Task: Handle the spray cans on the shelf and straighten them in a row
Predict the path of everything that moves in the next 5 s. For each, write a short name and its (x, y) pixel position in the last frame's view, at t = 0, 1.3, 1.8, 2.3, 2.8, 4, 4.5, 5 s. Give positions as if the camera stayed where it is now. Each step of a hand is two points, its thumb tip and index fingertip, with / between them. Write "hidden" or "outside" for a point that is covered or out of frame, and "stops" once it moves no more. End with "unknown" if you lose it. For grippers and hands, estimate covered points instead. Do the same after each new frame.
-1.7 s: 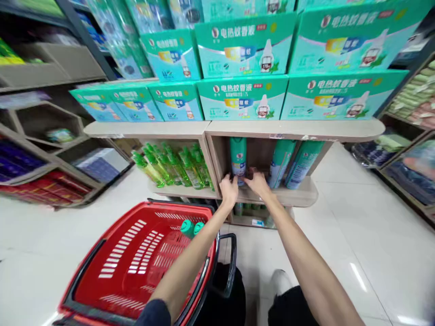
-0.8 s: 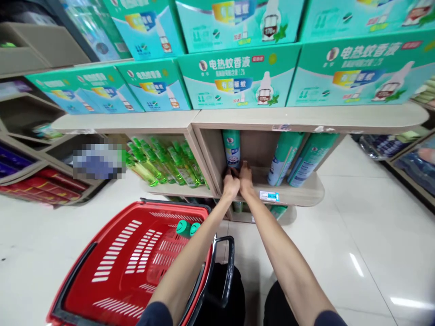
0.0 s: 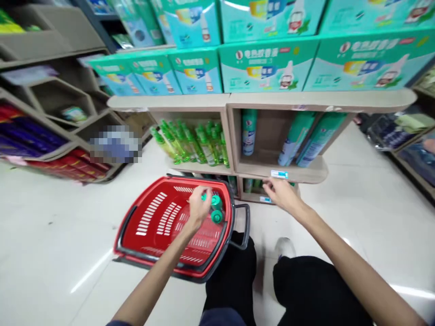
green and blue spray can: (206, 198) (239, 179) (265, 163) (264, 148) (264, 137) (260, 135) stops
green and blue spray can: (216, 202) (216, 202) (216, 202) (216, 202) (216, 202) (212, 203) (176, 201) (231, 184)
left hand: (210, 191)/(212, 191) (217, 153)/(223, 155) (264, 189)/(260, 171) (263, 163)/(261, 153) (258, 151)/(259, 149) (218, 208)/(214, 200) (182, 193)/(169, 196) (206, 140)/(208, 145)
right hand: (263, 187)/(260, 184) (229, 202)/(237, 183) (273, 177)/(275, 167) (265, 160)/(271, 152) (265, 148)/(269, 140) (244, 200)/(244, 195) (216, 210)/(217, 196) (225, 212)/(228, 184)

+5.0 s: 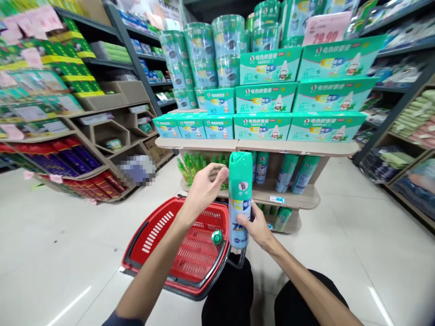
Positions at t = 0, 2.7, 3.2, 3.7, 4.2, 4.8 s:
green and blue spray can: (240, 199) (250, 169) stops
green and blue spray can: (217, 238) (216, 239) (202, 219) (214, 196) (253, 180) (267, 178)
left hand: (230, 172)/(227, 173) (215, 250)/(215, 236) (203, 221)/(201, 210) (196, 183)/(213, 182) (247, 201)/(244, 183) (270, 193)/(261, 180)
right hand: (236, 217)/(237, 201) (255, 190)/(257, 182) (238, 210)/(236, 204) (210, 224)/(222, 201) (249, 208)/(259, 189) (270, 196)/(273, 185)

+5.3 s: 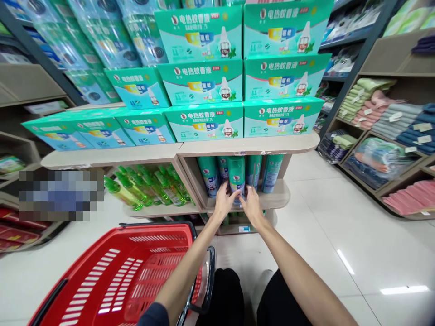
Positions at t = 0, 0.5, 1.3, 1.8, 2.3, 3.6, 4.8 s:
left hand: (241, 191)/(233, 181) (235, 191)/(233, 190) (234, 186)/(237, 185) (238, 184)/(239, 183) (238, 192)/(237, 186) (250, 191)/(247, 183) (260, 193)/(259, 181)
right hand: (239, 196)/(243, 187) (238, 196)/(240, 198) (239, 186)/(238, 185) (238, 186)/(239, 180) (233, 189)/(236, 187) (250, 188)/(254, 181) (269, 181)/(271, 181)

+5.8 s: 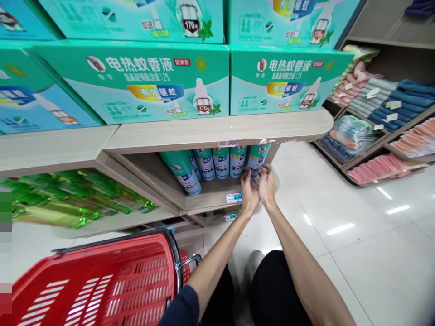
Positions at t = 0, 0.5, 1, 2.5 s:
green and blue spray can: (182, 172) (182, 172) (184, 173) (271, 156)
left hand: (257, 184)/(250, 168) (251, 186)/(248, 172) (196, 196)/(179, 183) (272, 184)/(263, 163)
right hand: (264, 169)/(261, 166) (266, 166)/(263, 164) (197, 179)/(193, 173) (271, 164)/(274, 154)

